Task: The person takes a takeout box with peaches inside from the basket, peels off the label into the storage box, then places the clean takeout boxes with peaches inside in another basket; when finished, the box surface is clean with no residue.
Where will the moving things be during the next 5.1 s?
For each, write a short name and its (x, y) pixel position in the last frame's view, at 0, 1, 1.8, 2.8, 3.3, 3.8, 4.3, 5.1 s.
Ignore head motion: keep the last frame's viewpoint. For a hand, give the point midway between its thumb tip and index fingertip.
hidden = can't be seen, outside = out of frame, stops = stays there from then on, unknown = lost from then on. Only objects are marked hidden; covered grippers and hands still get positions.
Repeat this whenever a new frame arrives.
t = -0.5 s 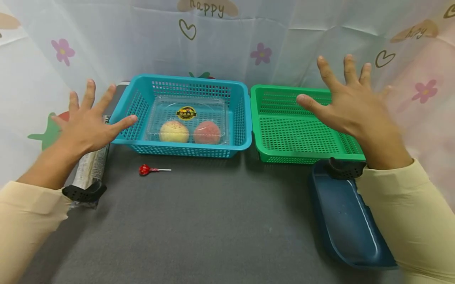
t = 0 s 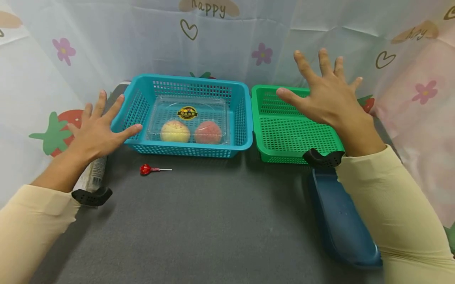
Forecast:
clear plastic takeout box with two peaches: (188, 121) (188, 121) (188, 121) (188, 121) (189, 122) (188, 121) (188, 119) (200, 108)
round black and gold label: (187, 114) (187, 114) (187, 114) (187, 114) (188, 112) (184, 113) (186, 108) (199, 94)
left hand: (134, 112) (140, 125) unknown
right hand: (283, 76) (244, 81) (222, 88) (209, 110) (208, 114) (208, 115) (213, 106) (232, 97)

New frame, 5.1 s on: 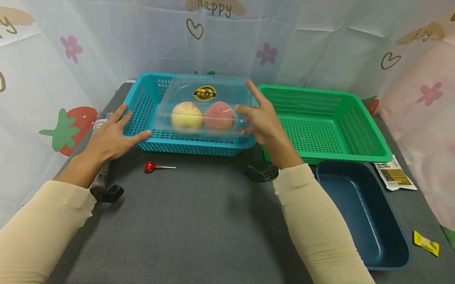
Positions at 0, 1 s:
clear plastic takeout box with two peaches: (205, 106) (230, 130)
round black and gold label: (205, 93) (231, 113)
right hand: (237, 96) (276, 117)

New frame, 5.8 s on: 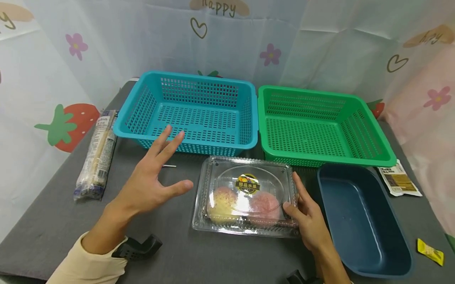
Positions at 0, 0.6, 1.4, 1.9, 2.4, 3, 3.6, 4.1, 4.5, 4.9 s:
round black and gold label: (247, 184) (247, 184) (247, 184) (247, 184) (247, 184) (246, 185) (247, 184) (251, 179) (266, 177) (288, 175)
left hand: (188, 156) (208, 170) (216, 177) (218, 177) (217, 177) stops
right hand: (283, 184) (282, 185) (282, 184) (284, 179) (258, 166) (242, 173) (245, 174) (249, 170) (264, 164) (284, 162)

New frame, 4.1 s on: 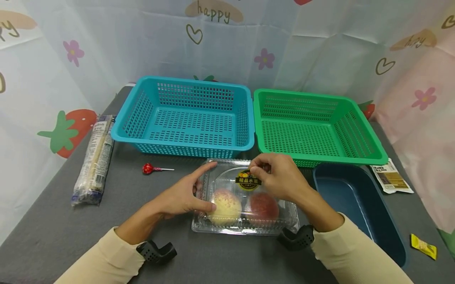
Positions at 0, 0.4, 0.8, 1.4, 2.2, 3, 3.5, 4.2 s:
round black and gold label: (248, 180) (263, 177) (284, 175) (324, 178) (346, 190) (337, 200) (333, 204) (332, 206)
right hand: (246, 171) (261, 165) (280, 163) (316, 164) (335, 177) (328, 187) (323, 191) (322, 192)

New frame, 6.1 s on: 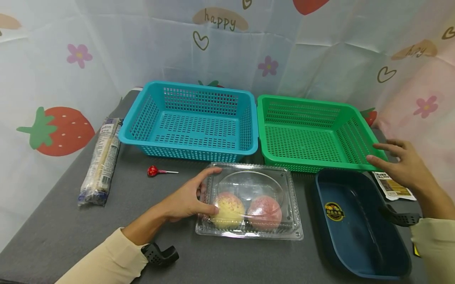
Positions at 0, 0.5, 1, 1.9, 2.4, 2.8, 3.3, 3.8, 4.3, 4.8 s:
clear plastic takeout box with two peaches: (249, 201) (248, 201) (248, 205) (274, 178) (309, 152) (325, 131) (329, 125) (323, 129) (317, 132) (317, 136)
left hand: (217, 186) (217, 187) (217, 187) (232, 156) (262, 130) (282, 109) (291, 107) (289, 112) (287, 119) (288, 123)

